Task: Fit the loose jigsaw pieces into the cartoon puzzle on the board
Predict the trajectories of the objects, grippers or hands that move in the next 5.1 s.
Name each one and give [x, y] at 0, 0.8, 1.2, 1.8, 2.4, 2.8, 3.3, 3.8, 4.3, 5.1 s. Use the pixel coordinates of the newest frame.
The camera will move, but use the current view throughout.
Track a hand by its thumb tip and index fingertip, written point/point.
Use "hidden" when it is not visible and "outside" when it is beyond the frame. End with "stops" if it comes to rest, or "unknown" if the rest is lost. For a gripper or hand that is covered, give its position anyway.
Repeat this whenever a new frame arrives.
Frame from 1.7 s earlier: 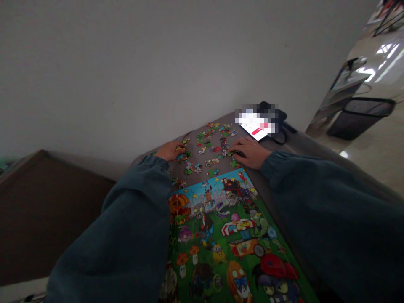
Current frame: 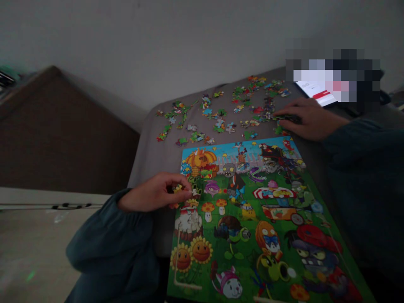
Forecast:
yellow sunflower jigsaw piece: [178, 189] [182, 221] [181, 218] [181, 220] [183, 229] [185, 231] [179, 235] [172, 239] [173, 236] [181, 247]
left hand: [195, 195]/[188, 197] [200, 231]/[186, 241] [200, 223]/[186, 235] [202, 224]/[183, 239] [196, 243]/[185, 239] [201, 243]/[188, 241] [199, 242]/[188, 241] [184, 220]/[178, 238] [186, 246]/[191, 235] [186, 258]/[187, 246]

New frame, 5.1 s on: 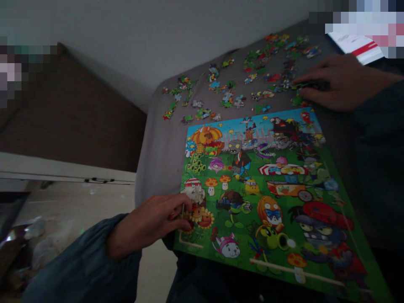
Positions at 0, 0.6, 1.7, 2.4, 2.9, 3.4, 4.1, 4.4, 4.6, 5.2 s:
yellow sunflower jigsaw piece: [185, 214] [189, 223] [200, 243] [198, 232] [194, 219] [181, 206] [188, 228] stops
orange and yellow jigsaw piece: hidden hidden hidden hidden hidden hidden [162, 225] [171, 221] [169, 217] [166, 210]
left hand: [189, 223]/[190, 214] [193, 230]/[189, 232] [208, 256]/[204, 254] [205, 241]/[202, 241] [200, 225]/[198, 225] [177, 210]/[178, 225] [185, 223]/[187, 227] [193, 220]/[193, 223] [190, 218]/[190, 219] [187, 214]/[178, 215]

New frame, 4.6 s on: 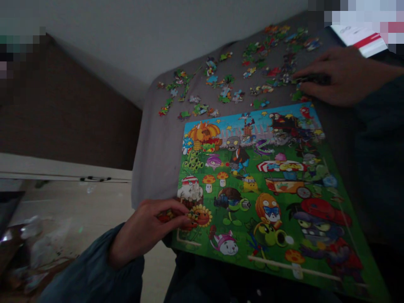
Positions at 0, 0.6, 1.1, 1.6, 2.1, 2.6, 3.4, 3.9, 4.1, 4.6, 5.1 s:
orange and yellow jigsaw piece: [166, 215] [163, 209] [152, 205] [178, 216] [180, 217] [196, 222] [195, 213] [197, 213] [198, 211] hidden hidden
left hand: [188, 217]/[188, 217] [184, 212]/[176, 214] [172, 202]/[169, 208] [176, 223]/[186, 201] [184, 234]/[189, 208] [210, 238]/[207, 212] [180, 229]/[195, 217] [180, 228]/[194, 216] [174, 216]/[189, 208] [194, 128]/[203, 121] [202, 123]/[204, 107]
right hand: [299, 87]/[291, 80] [300, 87]/[290, 80] [299, 87]/[292, 79] [301, 87]/[291, 78] [300, 85]/[290, 78] [299, 88]/[291, 80] [299, 85]/[292, 75] [292, 86]/[289, 76] [295, 86]/[288, 79] [293, 86]/[283, 81] [294, 83]/[282, 78]

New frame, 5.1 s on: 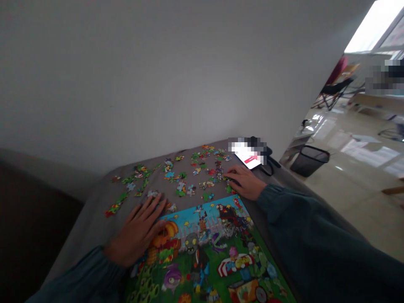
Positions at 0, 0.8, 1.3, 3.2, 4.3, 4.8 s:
left hand: [164, 221]/[167, 201] [121, 200]/[119, 193] [128, 205]/[126, 195] unknown
right hand: [229, 181]/[222, 177] [238, 169]/[230, 155] [241, 170]/[232, 164] [231, 185]/[225, 178] [232, 182]/[224, 175] [231, 181]/[224, 175]

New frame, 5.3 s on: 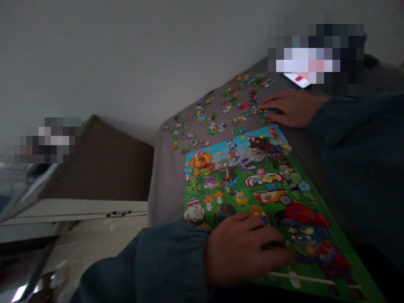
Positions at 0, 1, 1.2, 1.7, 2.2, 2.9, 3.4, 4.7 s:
dark green jigsaw piece: [186, 150] [186, 150] [186, 150] [186, 150] [179, 142] [183, 143] [185, 144] hidden
orange and white jigsaw piece: [205, 143] [205, 143] [205, 143] [205, 143] [205, 143] [205, 143] [200, 140] [204, 125]
left hand: [286, 266]/[290, 257] [189, 164]/[198, 153] [150, 127]/[155, 122] [182, 151]/[184, 145] [181, 146]/[180, 141] [201, 143]/[203, 137] [195, 141]/[196, 140] [215, 136]/[209, 129]

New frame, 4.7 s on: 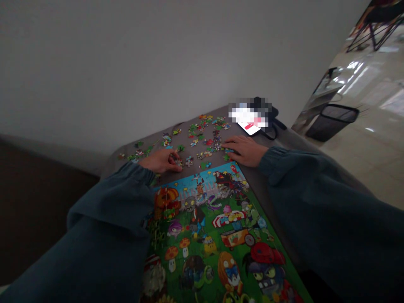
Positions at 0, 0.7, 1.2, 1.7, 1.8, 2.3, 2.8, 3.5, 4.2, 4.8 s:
dark green jigsaw piece: hidden [124, 157] [113, 170] hidden hidden hidden hidden hidden hidden hidden
orange and white jigsaw piece: [174, 158] [119, 156] [106, 169] [115, 180] [117, 182] [116, 190] [154, 213] [153, 202] [149, 203] [149, 206]
red, yellow and green jigsaw piece: [135, 178] [135, 178] [135, 178] [135, 178] [135, 178] [129, 185] [164, 211] [169, 199] [168, 205] [171, 212]
left hand: [185, 170]/[179, 162] [130, 154]/[129, 158] [113, 167]/[115, 169] [130, 176]/[129, 176] [132, 177]/[129, 180] [136, 190]/[131, 193] [171, 211]/[161, 229] [172, 199]/[164, 209] [168, 206]/[166, 209] [170, 214]/[165, 216]

